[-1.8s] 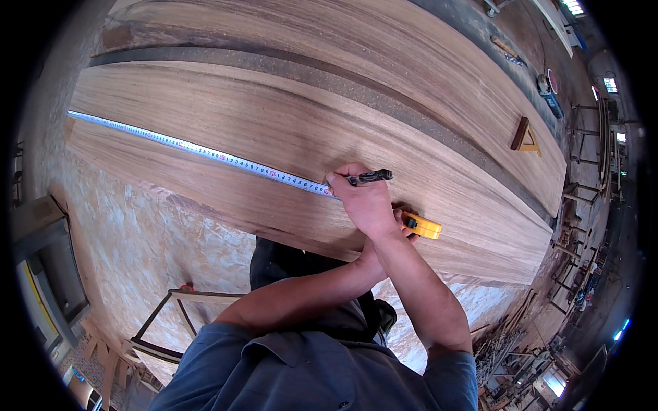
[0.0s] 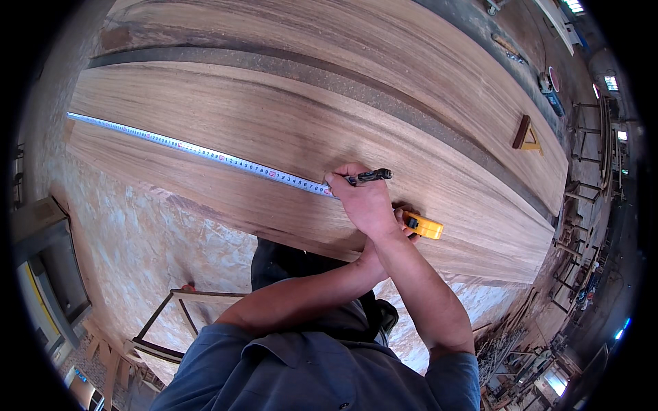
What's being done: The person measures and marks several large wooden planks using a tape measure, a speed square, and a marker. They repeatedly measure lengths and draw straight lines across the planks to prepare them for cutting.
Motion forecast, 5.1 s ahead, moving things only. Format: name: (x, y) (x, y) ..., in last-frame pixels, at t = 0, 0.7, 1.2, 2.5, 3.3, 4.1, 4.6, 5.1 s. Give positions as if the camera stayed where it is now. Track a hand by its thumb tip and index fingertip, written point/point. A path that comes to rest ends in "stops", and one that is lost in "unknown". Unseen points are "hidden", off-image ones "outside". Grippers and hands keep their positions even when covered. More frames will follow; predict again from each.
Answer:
yellow tape measure: (424, 226) (423, 226) (423, 225) (193, 253) (238, 230) (291, 184) stops
black marker pen: (365, 177) (364, 176) (365, 175) hidden (364, 219) (361, 195) stops
left hand: (393, 215)/(402, 210) (393, 215)/(404, 210) (394, 215)/(404, 211) (170, 207)/(179, 190) (280, 205)/(274, 199) (290, 182)/(276, 177) stops
right hand: (328, 177)/(332, 180) (328, 176)/(332, 179) (328, 176)/(332, 179) outside (366, 223)/(363, 212) (362, 207)/(367, 197) stops

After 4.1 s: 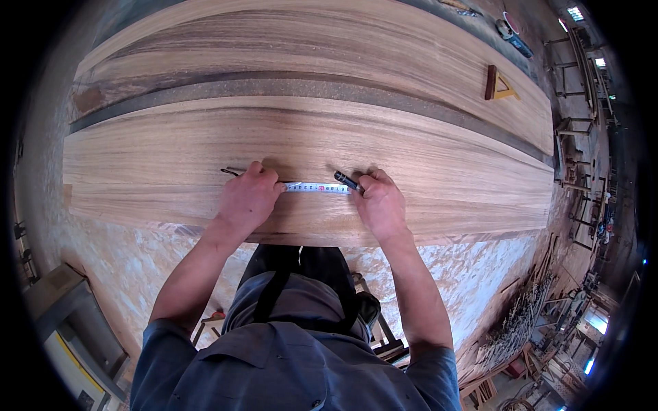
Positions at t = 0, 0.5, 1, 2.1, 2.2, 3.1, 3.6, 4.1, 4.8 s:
yellow tape measure: (280, 188) (279, 188) (280, 187) (281, 187) (281, 186) (250, 233) (233, 219) (186, 173) (190, 163)
black marker pen: (350, 183) (350, 182) (350, 182) (350, 182) (350, 182) (332, 200) (463, 108) (482, 85) (353, 223)
yellow speed square with brown base: (500, 85) (500, 85) (500, 85) (500, 85) (500, 85) (500, 85) (500, 85) (496, 84) (334, 178)
left hand: (281, 187)/(268, 186) (281, 187)/(267, 188) (281, 187)/(267, 187) (280, 186)/(267, 187) (280, 186)/(267, 187) (281, 211)/(273, 211) (236, 175)/(239, 180) (177, 139)/(166, 128) (334, 226)/(332, 209)
right hand: (353, 194)/(356, 183) (353, 193)/(358, 186) (354, 194)/(358, 186) (354, 194)/(356, 182) (354, 194)/(357, 182) (342, 207)/(340, 200) (453, 113)/(456, 118) (476, 91)/(485, 98) (346, 232)/(353, 224)

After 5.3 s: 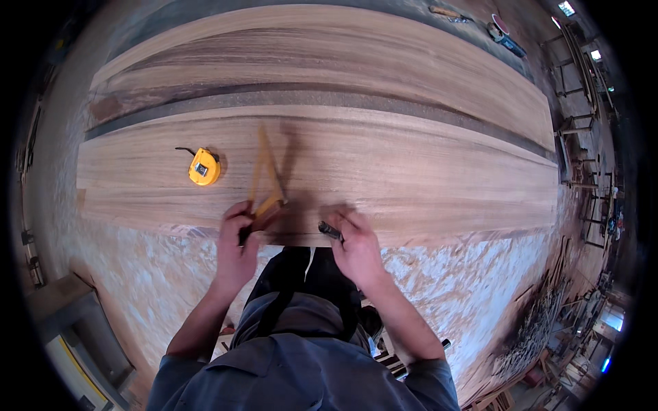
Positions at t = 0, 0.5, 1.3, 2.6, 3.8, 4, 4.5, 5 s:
black marker pen: (331, 231) (344, 246) (365, 270) (339, 220) (339, 189) (336, 178) (336, 220) (359, 249)
yellow speed square with brown base: (265, 185) (217, 185) (301, 201) (304, 200) (307, 195) (307, 193) (306, 196) (304, 198)
left hand: (256, 234)/(250, 222) (215, 235)/(209, 225) (277, 240)/(278, 230) (279, 242)/(278, 233) (288, 237)/(302, 220) (288, 237)/(302, 219) (288, 237)/(302, 220) (278, 241)/(282, 231)
right hand: (331, 238)/(329, 219) (287, 267)/(284, 255) (356, 262)/(354, 252) (326, 217)/(334, 205) (328, 187)/(335, 177) (325, 175)/(333, 165) (324, 217)/(330, 209) (346, 246)/(353, 238)

